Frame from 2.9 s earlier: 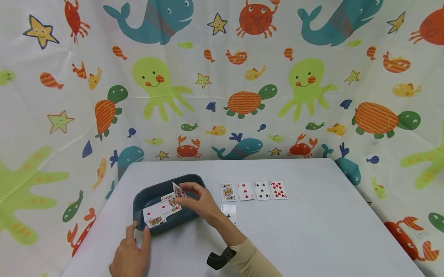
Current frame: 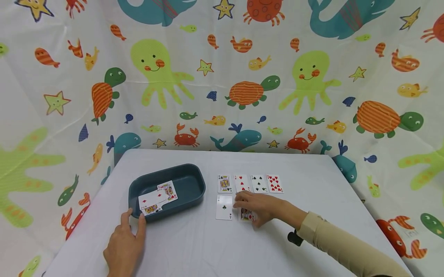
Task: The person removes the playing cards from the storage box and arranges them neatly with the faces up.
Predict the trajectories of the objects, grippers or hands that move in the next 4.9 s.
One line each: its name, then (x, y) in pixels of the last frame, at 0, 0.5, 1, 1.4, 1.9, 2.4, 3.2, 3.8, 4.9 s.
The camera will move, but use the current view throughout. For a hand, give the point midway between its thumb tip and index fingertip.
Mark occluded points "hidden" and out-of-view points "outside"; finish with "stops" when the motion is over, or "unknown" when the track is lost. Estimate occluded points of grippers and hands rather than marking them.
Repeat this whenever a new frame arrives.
right hand: (238, 219) (239, 216) (232, 211) (219, 206) (202, 197) (194, 191) (186, 180) (170, 175) (146, 178)

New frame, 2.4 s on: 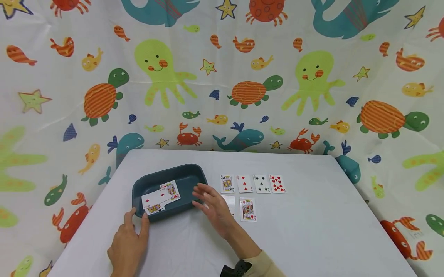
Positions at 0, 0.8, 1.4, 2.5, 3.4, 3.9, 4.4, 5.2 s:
two of diamonds playing card: (155, 199) (155, 199) (155, 199) (155, 199) (151, 198) (150, 199) (150, 197) (156, 183)
right hand: (197, 190) (188, 179) (173, 174) (149, 177) (141, 195) (143, 200) (143, 199) (147, 183)

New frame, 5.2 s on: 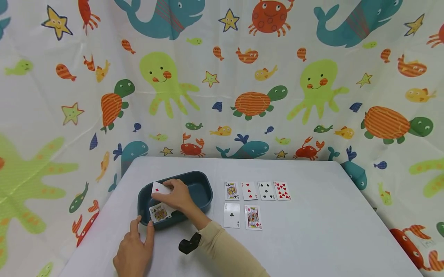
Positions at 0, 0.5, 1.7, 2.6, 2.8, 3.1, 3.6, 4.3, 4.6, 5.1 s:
two of diamonds playing card: (162, 191) (170, 186) (196, 196) (216, 215) (223, 217) (232, 220) (243, 229) (254, 237) (255, 245) (269, 236)
right hand: (153, 191) (163, 184) (191, 193) (213, 209) (219, 212) (228, 216) (239, 225) (247, 241) (252, 247) (264, 242)

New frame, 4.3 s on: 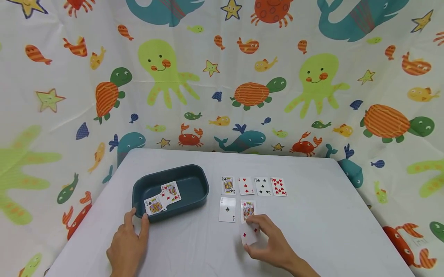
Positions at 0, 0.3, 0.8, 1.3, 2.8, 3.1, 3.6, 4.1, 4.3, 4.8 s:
two of diamonds playing card: (249, 233) (250, 241) (264, 232) (269, 219) (268, 212) stops
right hand: (242, 236) (246, 243) (259, 238) (265, 227) (246, 221) (231, 226) (218, 225) (200, 215) (195, 209) (189, 195)

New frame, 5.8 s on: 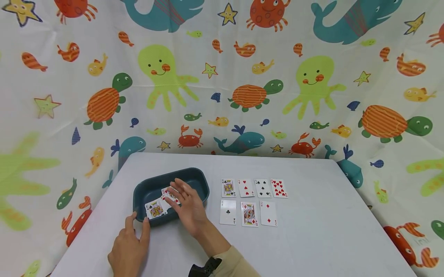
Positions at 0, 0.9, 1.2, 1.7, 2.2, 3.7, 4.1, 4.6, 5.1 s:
spade face playing card: (155, 209) (155, 209) (155, 209) (156, 208) (155, 213) (159, 212) (163, 205) (167, 205) (166, 201)
right hand: (175, 183) (154, 179) (149, 187) (146, 205) (149, 214) (152, 215) (153, 208) (159, 207) (158, 206)

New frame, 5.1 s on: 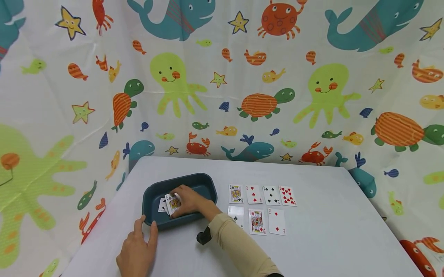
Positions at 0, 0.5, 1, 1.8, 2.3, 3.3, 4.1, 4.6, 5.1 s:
spade face playing card: (173, 203) (174, 197) (181, 195) (206, 201) (230, 208) (284, 226) (298, 223) stops
right hand: (166, 207) (165, 200) (173, 196) (202, 196) (228, 201) (281, 222) (290, 224) (285, 220) (257, 212)

